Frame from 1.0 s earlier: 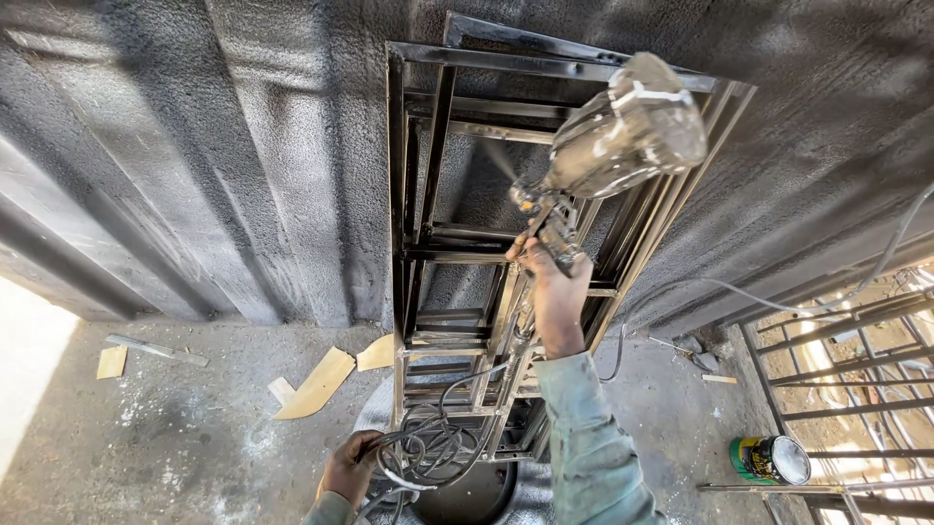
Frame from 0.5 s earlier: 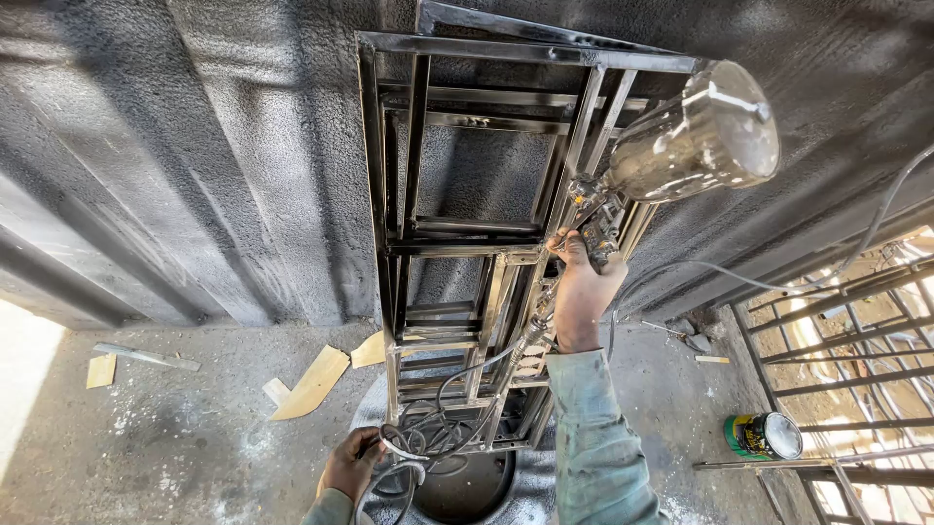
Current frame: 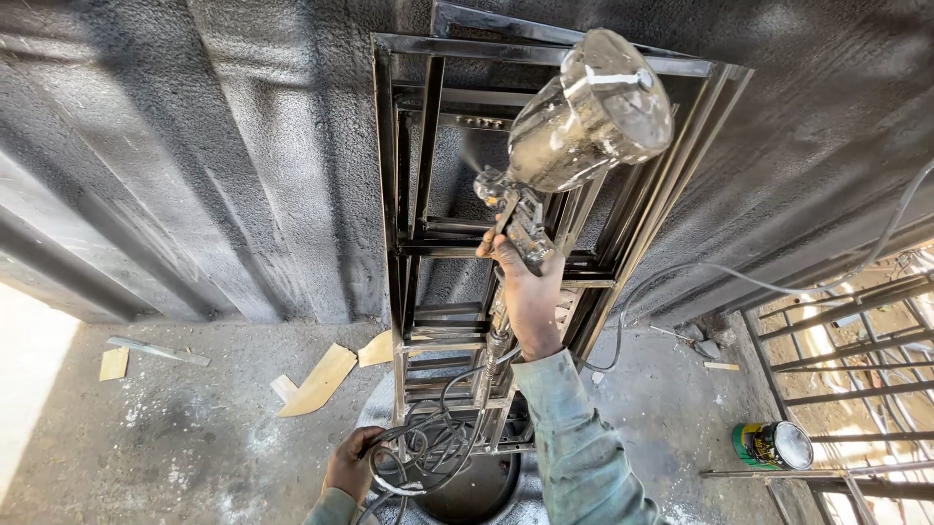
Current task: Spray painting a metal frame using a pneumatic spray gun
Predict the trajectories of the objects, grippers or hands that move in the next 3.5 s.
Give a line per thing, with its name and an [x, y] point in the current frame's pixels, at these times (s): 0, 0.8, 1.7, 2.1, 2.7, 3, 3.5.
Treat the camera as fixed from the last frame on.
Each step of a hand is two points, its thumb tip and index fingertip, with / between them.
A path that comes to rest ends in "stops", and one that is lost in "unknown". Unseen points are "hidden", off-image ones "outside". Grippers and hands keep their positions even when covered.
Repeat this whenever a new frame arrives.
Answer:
metal spray gun with paint cup: [562, 153] [663, 123] [770, 145] [728, 163] [643, 215] [660, 194] [644, 190]
right hand: [498, 237]/[498, 221] [579, 201]/[598, 209] [672, 206]/[686, 208] [643, 230]/[643, 222] [597, 281]/[593, 291] [604, 268]/[602, 270] [589, 274]/[604, 251]

